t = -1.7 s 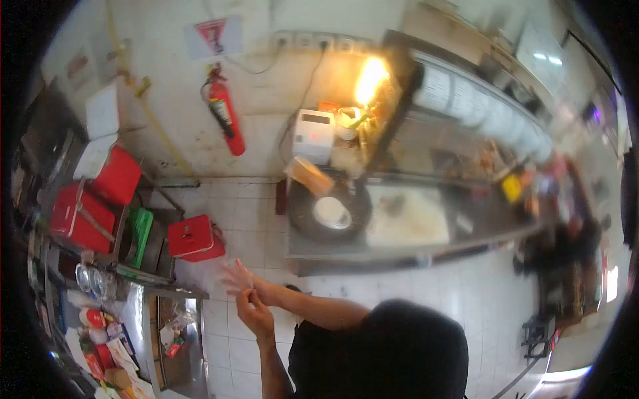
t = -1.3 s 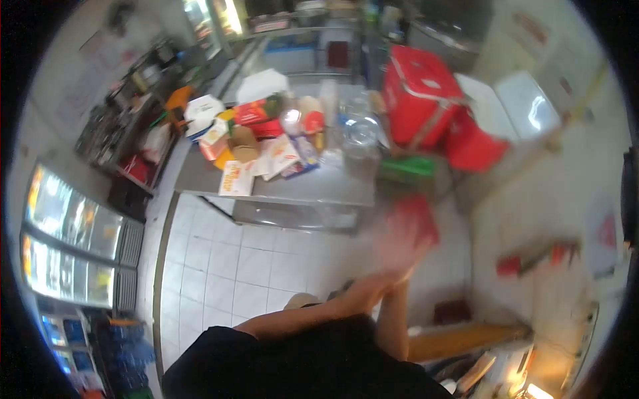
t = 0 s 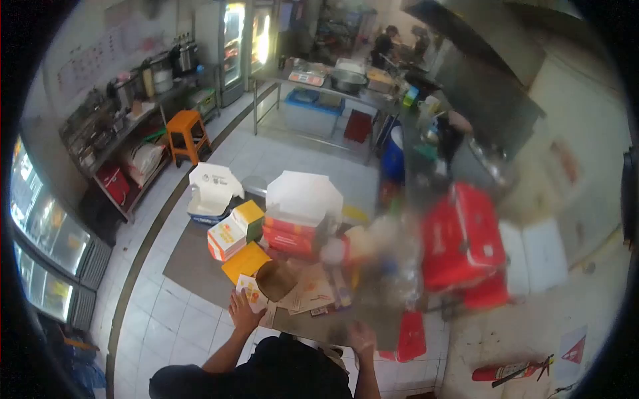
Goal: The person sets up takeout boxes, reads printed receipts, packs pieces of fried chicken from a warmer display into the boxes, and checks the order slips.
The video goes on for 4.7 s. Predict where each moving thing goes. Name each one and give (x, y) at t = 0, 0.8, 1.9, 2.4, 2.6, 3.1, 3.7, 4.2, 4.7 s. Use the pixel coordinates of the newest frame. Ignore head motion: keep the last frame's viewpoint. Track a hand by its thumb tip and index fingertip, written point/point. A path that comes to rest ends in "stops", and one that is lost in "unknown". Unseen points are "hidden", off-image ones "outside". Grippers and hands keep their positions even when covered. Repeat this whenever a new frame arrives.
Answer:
flat white and yellow carton: (251, 292) (236, 286) (310, 326) (285, 327) (233, 293) (255, 298) stops
red takeout box with white interior: (298, 214) (298, 214) (298, 214) (298, 214) (298, 214) (298, 214) (298, 214) (346, 222) (565, 334)
left hand: (265, 312)/(242, 290) (227, 289)/(221, 276) (303, 326)/(318, 309) (263, 298)/(266, 297) (214, 263)/(216, 265) (246, 297)/(232, 292) (299, 189)/(300, 169) (304, 186)/(307, 180) (487, 290)/(495, 284)
right hand: (347, 327)/(354, 320) (302, 294)/(312, 282) (330, 334)/(332, 325) (338, 332)/(329, 325) (355, 322)/(350, 317) (307, 284)/(306, 274) (309, 293)/(315, 282) (396, 375)/(393, 372) (458, 384)/(458, 375)

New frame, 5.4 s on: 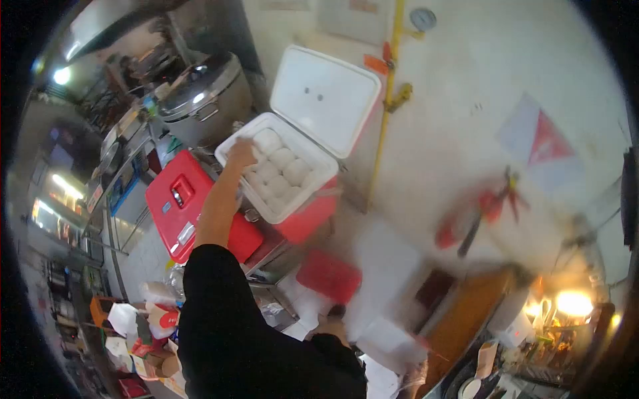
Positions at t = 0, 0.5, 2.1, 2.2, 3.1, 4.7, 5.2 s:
red takeout box with white interior: (389, 346) (415, 365) outside outside hidden hidden hidden
paper-wrapped rice portion: (252, 156) (398, 292) hidden hidden hidden hidden hidden
metal tray of fried chicken: hidden hidden hidden hidden (556, 385) outside (546, 394)
left hand: (253, 164)/(248, 146) (398, 326)/(413, 299) outside outside outside outside outside
right hand: (409, 361)/(416, 351) (422, 392)/(429, 387) outside outside (546, 394)/(551, 389) (552, 394)/(551, 393) outside/(546, 396)

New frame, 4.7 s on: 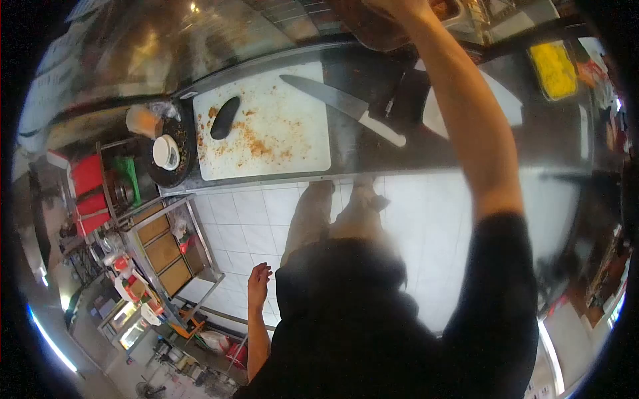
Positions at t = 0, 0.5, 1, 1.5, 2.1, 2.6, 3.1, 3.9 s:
metal tray of fried chicken: (384, 22) (385, 3) (379, 22) (384, 38) (390, 20) outside outside hidden
fried chicken piece: hidden hidden (451, 35) hidden hidden (453, 102) stops
fried chicken piece: hidden hidden hidden outside (478, 46) (438, 119) (445, 117) (456, 114)
left hand: (265, 270)/(265, 263) (369, 91)/(376, 88) (386, 82)/(387, 84) (390, 115)/(390, 121) (385, 87)/(383, 95) (347, 12)/(347, 11) (296, 200)/(296, 186) (230, 204)/(233, 204)
right hand: outside (393, 22)/(382, 3) (473, 21)/(467, 14) outside (488, 47)/(511, 36) (458, 117)/(474, 111) outside (316, 158)/(306, 155)

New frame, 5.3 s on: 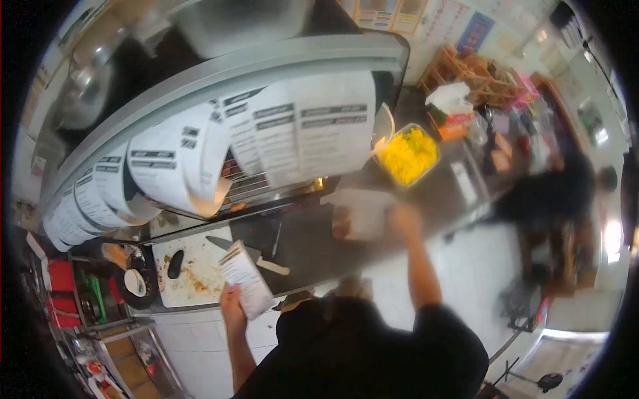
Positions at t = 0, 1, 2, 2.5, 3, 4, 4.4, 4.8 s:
red takeout box with white interior: (360, 214) (367, 212) (377, 206) (381, 217) (377, 213) stops
printed order receipt: (245, 279) (327, 240) (400, 204) (392, 197) (411, 155) (447, 123) (448, 137) (439, 161)
left hand: (235, 289)/(233, 282) (320, 257)/(316, 242) (406, 223)/(399, 214) (399, 215)/(385, 210) (416, 156)/(403, 156) (448, 129)/(443, 127) (447, 145)/(444, 143) (438, 174)/(432, 167)
right hand: (396, 215)/(395, 216) (362, 173)/(356, 165) (387, 218)/(387, 220) (414, 212)/(412, 215) (489, 71)/(493, 70) (451, 61)/(450, 60) (459, 56)/(458, 54) (466, 104)/(461, 101)

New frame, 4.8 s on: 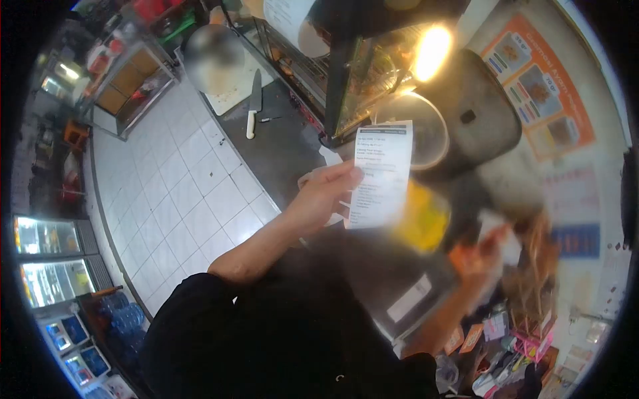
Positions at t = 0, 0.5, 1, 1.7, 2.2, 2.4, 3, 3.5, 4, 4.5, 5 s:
printed order receipt: (380, 176) (269, 153) (286, 153) (294, 238) (307, 239) (301, 240) (266, 240) (253, 207) (260, 236) (268, 264) (277, 292)
small sauce packet: hidden hidden hidden hidden hidden (506, 285) (430, 293) (354, 214) hidden hidden hidden
left hand: (360, 175)/(370, 173) (250, 155)/(259, 156) (272, 157)/(272, 146) (295, 237)/(290, 231) (308, 239)/(302, 234) (303, 240)/(297, 235) (256, 244)/(256, 244) (245, 207)/(251, 206) (339, 244)/(335, 240) (353, 251)/(348, 250) (291, 269)/(288, 271)
right hand: (498, 243)/(498, 236) (310, 193)/(307, 193) (351, 244)/(352, 236) (505, 292)/(506, 289) (507, 282)/(507, 286) (506, 285)/(506, 286) (434, 293)/(434, 286) (351, 229)/(357, 220) (501, 327)/(506, 329) (502, 325)/(508, 327) (507, 319)/(511, 320)

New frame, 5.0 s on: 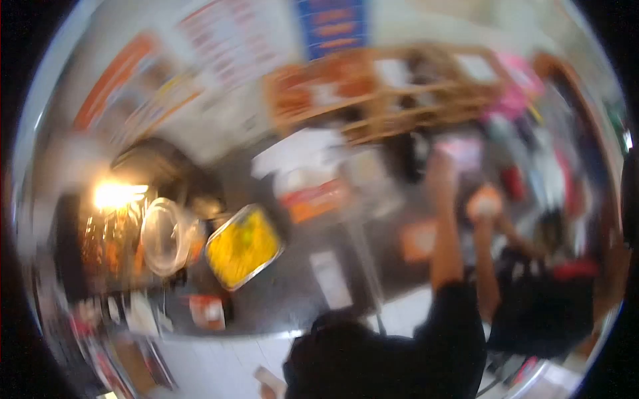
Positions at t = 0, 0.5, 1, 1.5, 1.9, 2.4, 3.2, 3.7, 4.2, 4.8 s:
red takeout box with white interior: (207, 311) (199, 312) (205, 307) (217, 298) (211, 299) (211, 299) (211, 299) (197, 309) (201, 303) (193, 326)
paper-wrapped rice portion: (213, 312) (213, 312) (213, 312) (213, 312) hidden hidden (190, 319) hidden hidden hidden
printed order receipt: (271, 381) (266, 387) outside (189, 339) (188, 321) (179, 328) (169, 334) (150, 342) (133, 348) (186, 310)
left hand: (257, 363)/(261, 364) (264, 393)/(267, 391) outside (184, 345)/(189, 344) (182, 324)/(187, 322) (173, 329)/(177, 325) (164, 333)/(168, 333) (146, 344)/(150, 340) (127, 350)/(131, 343) (176, 307)/(180, 297)
right hand: (434, 159)/(439, 151) (192, 338)/(194, 330) (181, 312)/(186, 308) (216, 300)/(219, 296) (187, 320)/(187, 312) (192, 310)/(195, 307) (189, 330)/(196, 327) (184, 312)/(188, 309) (229, 313)/(232, 307) (246, 323)/(252, 315)

